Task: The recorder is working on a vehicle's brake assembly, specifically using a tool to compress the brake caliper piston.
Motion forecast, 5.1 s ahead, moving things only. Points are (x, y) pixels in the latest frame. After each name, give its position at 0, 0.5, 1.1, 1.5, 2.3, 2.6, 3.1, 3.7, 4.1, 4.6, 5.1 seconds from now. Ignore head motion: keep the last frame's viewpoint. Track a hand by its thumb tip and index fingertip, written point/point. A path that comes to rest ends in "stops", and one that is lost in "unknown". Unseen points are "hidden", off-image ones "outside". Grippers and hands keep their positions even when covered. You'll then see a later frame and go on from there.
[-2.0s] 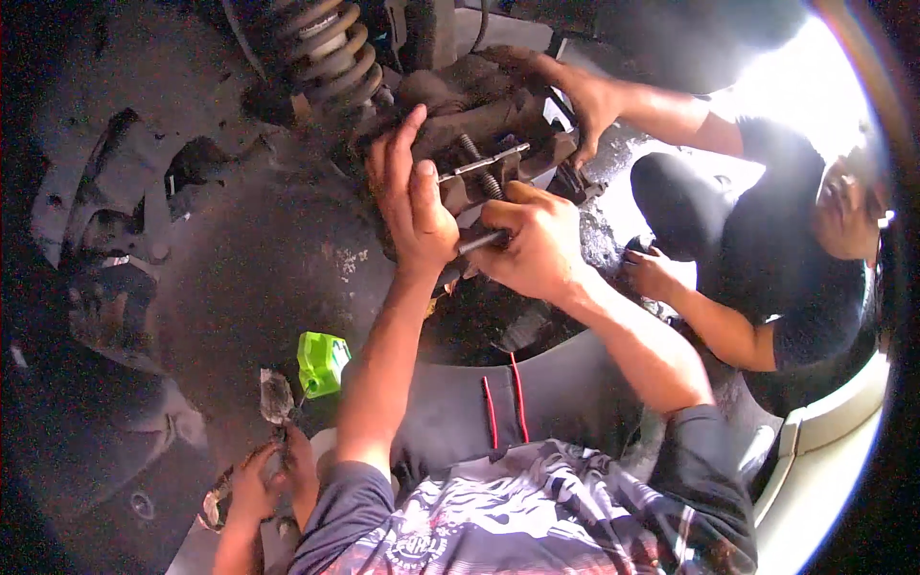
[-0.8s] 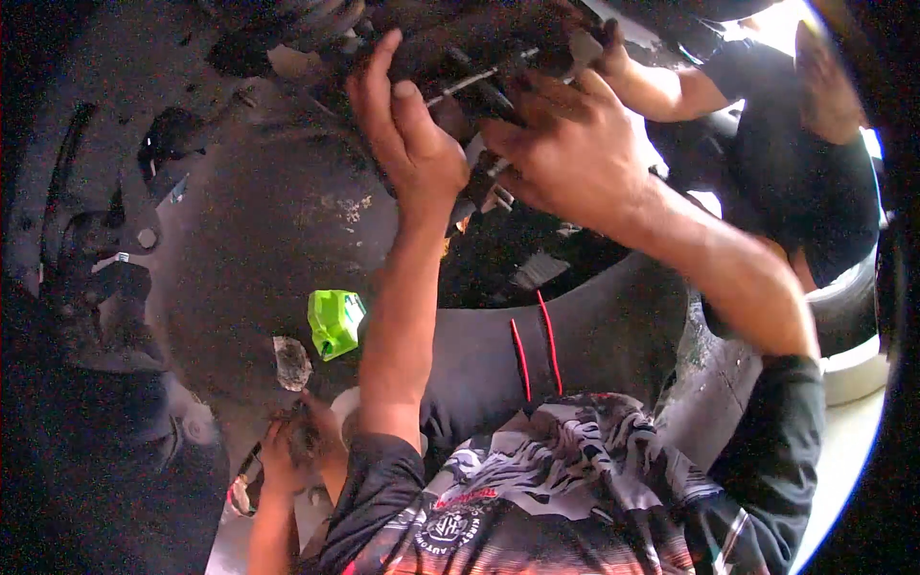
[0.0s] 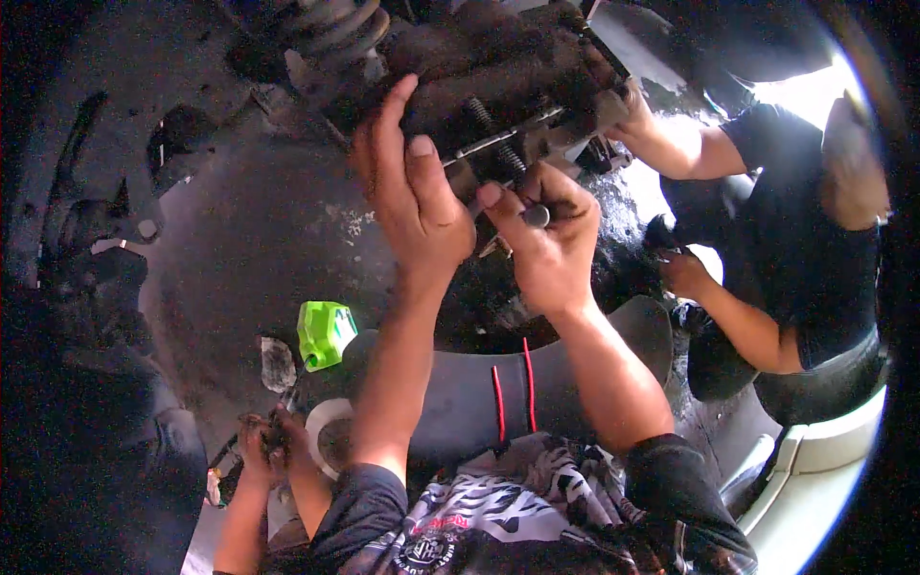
T-handle brake piston compressor tool: (510, 157) (510, 148) (500, 142) (508, 142) (517, 135) (518, 148) (514, 138) (521, 147) (505, 152) (521, 142) (519, 143)
rusty brake caliper: (483, 89) (482, 88) (478, 72) (480, 68) (495, 75) (484, 79) (493, 70) (493, 85) (483, 82) (497, 72) (478, 74)
left hand: (429, 138)/(411, 84) (348, 364)/(352, 320) (418, 6)/(434, 5) (447, 15)/(443, 17) (465, 15)/(442, 24) (448, 19)/(432, 26) (454, 17)/(448, 27) (445, 36)/(446, 38) (437, 33)/(433, 36) (449, 16)/(449, 25) (427, 17)/(421, 15)
right hand: (482, 192)/(522, 225) (484, 177)/(496, 193) (463, 179)/(512, 184) (583, 140)/(531, 153) (514, 207)/(517, 175) (501, 158)/(517, 172) (568, 230)/(566, 163) (496, 173)/(531, 214) (528, 199)/(570, 143) (514, 216)/(514, 202) (564, 126)/(552, 143)

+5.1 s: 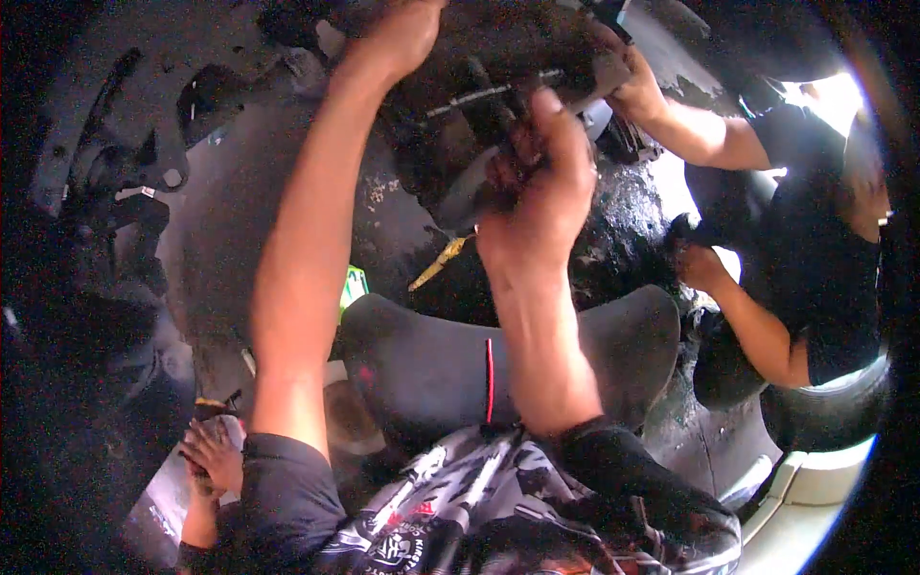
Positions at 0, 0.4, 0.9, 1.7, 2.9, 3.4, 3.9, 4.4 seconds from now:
T-handle brake piston compressor tool: (505, 114) (497, 122) (505, 117) (516, 116) (519, 141) (513, 138) (515, 147) (520, 139)
rusty brake caliper: (486, 55) (495, 52) (499, 57) (497, 57) (494, 84) (489, 77) (493, 82) (503, 79)
left hand: outside outside/(445, 6) (443, 3)/(439, 13) (458, 14)/(457, 23) (458, 24)/(466, 27) outside/(465, 26) (485, 38)/(483, 39) (504, 48)/(488, 23)
right hand: (549, 97)/(538, 114) (545, 208)/(515, 137) (467, 186)/(495, 157) (527, 142)/(552, 123) (473, 207)/(504, 200) (517, 138)/(525, 183) (587, 137)/(572, 134) (545, 192)/(543, 175)

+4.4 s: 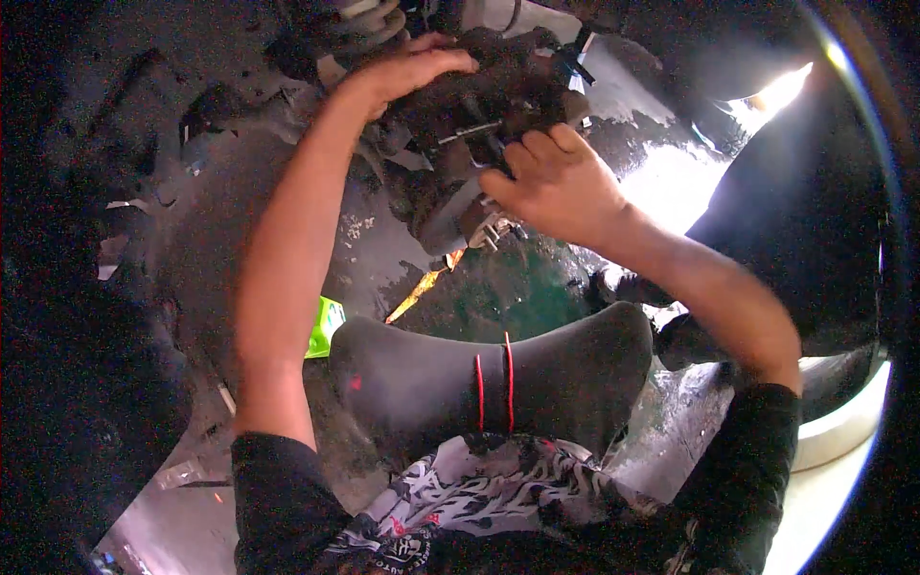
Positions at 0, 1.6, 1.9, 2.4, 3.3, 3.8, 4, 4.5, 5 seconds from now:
T-handle brake piston compressor tool: (492, 145) (497, 198) (509, 201) (509, 197) (502, 176) (496, 160) (493, 163) (500, 166) (500, 158)
rusty brake caliper: (477, 95) (482, 136) (482, 135) (481, 116) (481, 117) (461, 101) (470, 103) (475, 113) (483, 103)
left hand: (480, 65)/(466, 46) (492, 93)/(461, 72) (473, 88)/(464, 70) (484, 71)/(470, 55) (484, 66)/(431, 50) (437, 63)/(440, 62) (447, 60)/(451, 63) (457, 48)/(449, 58) (501, 68)/(459, 30)
right hand: (515, 193)/(513, 177) (483, 262)/(505, 234) (453, 251)/(490, 231) (562, 246)/(587, 202) (483, 208)/(511, 215) (462, 235)/(494, 206) (462, 242)/(488, 203) (454, 213)/(510, 205) (532, 176)/(507, 192)

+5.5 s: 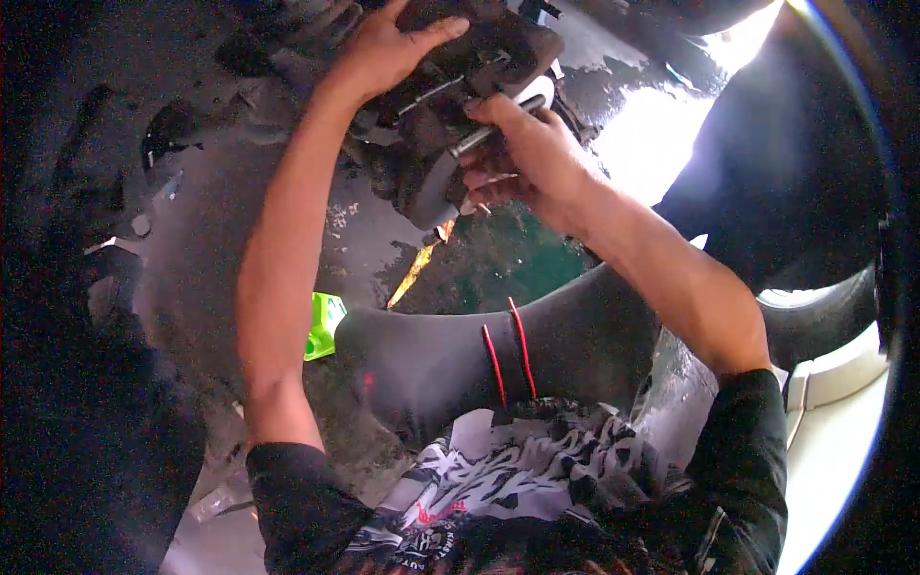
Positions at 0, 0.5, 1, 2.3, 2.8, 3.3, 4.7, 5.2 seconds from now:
T-handle brake piston compressor tool: (467, 99) (481, 86) (472, 104) (458, 96) (475, 75) (527, 60) (515, 89) (522, 74)
rusty brake caliper: (448, 57) (447, 54) (450, 62) (444, 56) (435, 55) (435, 60) (465, 67) (466, 58)
left hand: (466, 21)/outside (498, 5)/outside (467, 32)/outside (447, 27)/outside (456, 23)/outside outside (513, 64)/outside (501, 60)/outside
right hand: (478, 102)/(471, 125) (501, 136)/(496, 115) (471, 139)/(469, 126) (474, 104)/(476, 109) (501, 83)/(499, 79) (559, 63)/(550, 66) (516, 141)/(546, 95) (536, 111)/(565, 99)

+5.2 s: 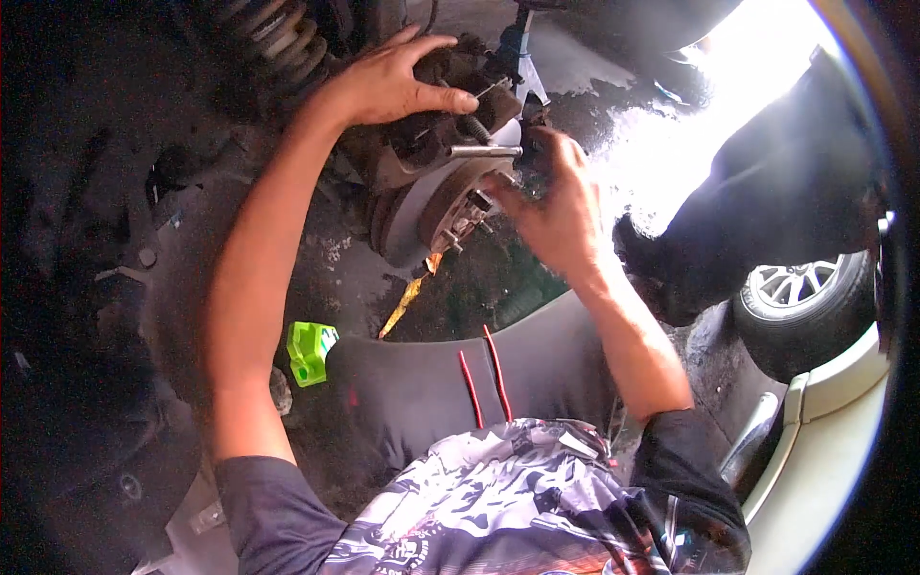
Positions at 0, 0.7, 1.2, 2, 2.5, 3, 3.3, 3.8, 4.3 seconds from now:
T-handle brake piston compressor tool: (473, 125) (469, 126) (465, 105) hidden hidden (480, 128) (472, 109) stops
rusty brake caliper: (428, 109) (429, 109) (412, 110) hidden hidden hidden (419, 106) (423, 82) (422, 99)
left hand: (458, 111)/(440, 36) (445, 107)/(435, 44) (458, 89)/(419, 38) unknown
right hand: (483, 162)/(519, 143) (515, 138)/(539, 117) (480, 141)/(472, 133) (483, 155)/(469, 113) unknown

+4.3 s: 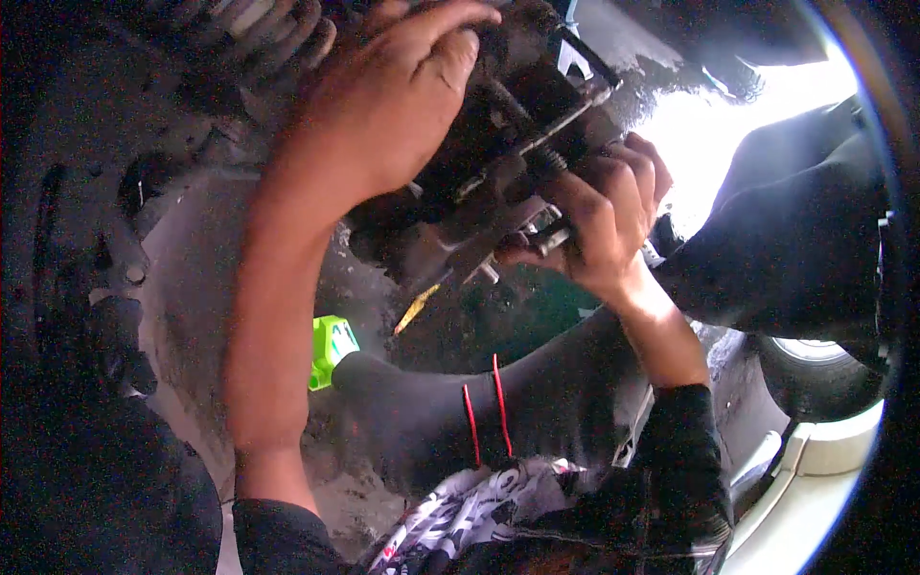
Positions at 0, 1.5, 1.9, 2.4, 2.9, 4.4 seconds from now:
T-handle brake piston compressor tool: (545, 158) (635, 231) (667, 176) (590, 163) (535, 176) (539, 142)
rusty brake caliper: (471, 129) (507, 121) (565, 164) (496, 132) (460, 132) (464, 90)
left hand: (466, 48)/(455, 3) (489, 137)/outside (505, 156)/(478, 54) (494, 108)/(427, 6) (431, 133)/(434, 3) (434, 109)/outside
right hand: (511, 237)/(546, 178) (660, 209)/(681, 194) (655, 145)/(685, 127) (590, 193)/(676, 161) (553, 197)/(525, 207) (581, 156)/(587, 130)

